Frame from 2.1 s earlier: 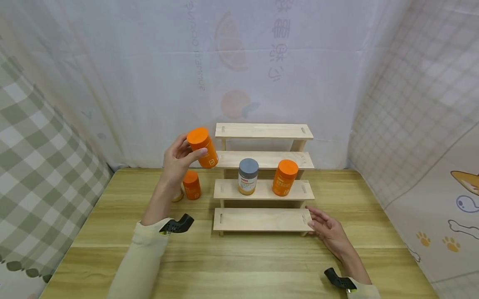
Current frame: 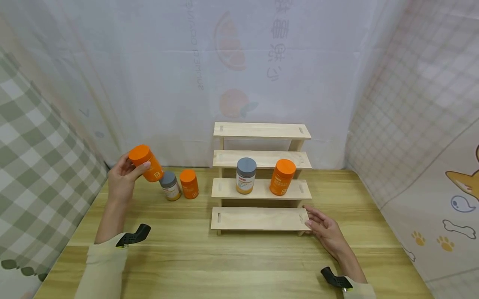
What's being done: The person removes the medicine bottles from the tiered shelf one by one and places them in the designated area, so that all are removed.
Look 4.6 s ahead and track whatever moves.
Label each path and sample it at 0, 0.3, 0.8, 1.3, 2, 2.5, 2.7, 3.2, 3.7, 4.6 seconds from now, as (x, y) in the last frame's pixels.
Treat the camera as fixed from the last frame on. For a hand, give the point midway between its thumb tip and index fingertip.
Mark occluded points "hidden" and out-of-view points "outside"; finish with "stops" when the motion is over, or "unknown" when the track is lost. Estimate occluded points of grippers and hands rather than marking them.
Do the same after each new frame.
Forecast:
orange medicine bottle: (147, 164) (140, 168) (142, 174) (145, 182) (146, 187) stops
left hand: (148, 156) (143, 161) (143, 168) (146, 177) (145, 181) (147, 181) (146, 180) (141, 173) (150, 169) (190, 173)

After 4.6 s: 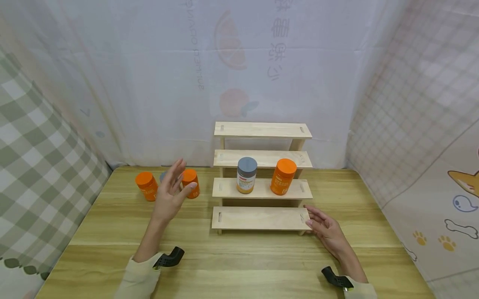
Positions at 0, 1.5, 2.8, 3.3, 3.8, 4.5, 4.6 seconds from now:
gray-capped medicine bottle with white label: (246, 175) (246, 175) (241, 177) (229, 180) (217, 184) (199, 186) (197, 186)
left hand: (191, 173) (241, 176) (249, 174) (237, 178) (223, 182) (205, 185) (203, 185)

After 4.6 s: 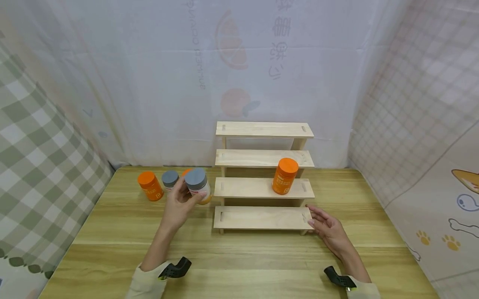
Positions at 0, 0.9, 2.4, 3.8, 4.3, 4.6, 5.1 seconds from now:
gray-capped medicine bottle with white label: (198, 186) (190, 195) (189, 202) stops
left hand: (204, 184) (194, 193) (192, 199) (219, 185) (244, 186) (257, 186) (272, 181)

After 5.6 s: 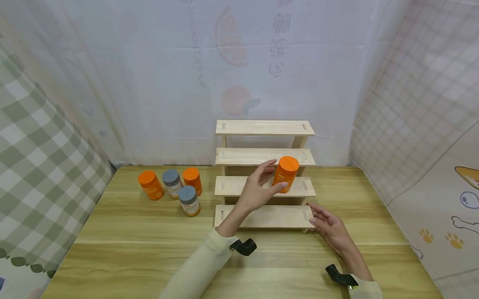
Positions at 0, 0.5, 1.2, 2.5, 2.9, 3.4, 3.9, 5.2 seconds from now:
orange medicine bottle: (286, 174) (286, 174) (283, 177) (251, 188) (236, 187) (213, 184) (189, 182) (157, 192)
left hand: (287, 173) (295, 172) (292, 174) (257, 186) (242, 185) (218, 183) (194, 181) (160, 190)

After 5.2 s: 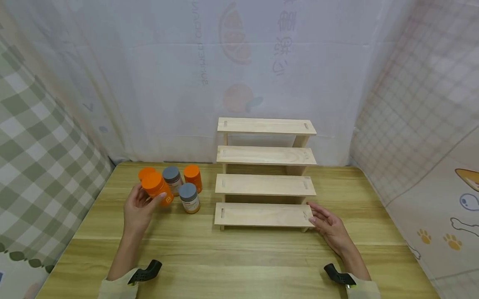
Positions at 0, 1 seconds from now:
orange medicine bottle: (158, 189) (168, 200)
left hand: (160, 187) (172, 199)

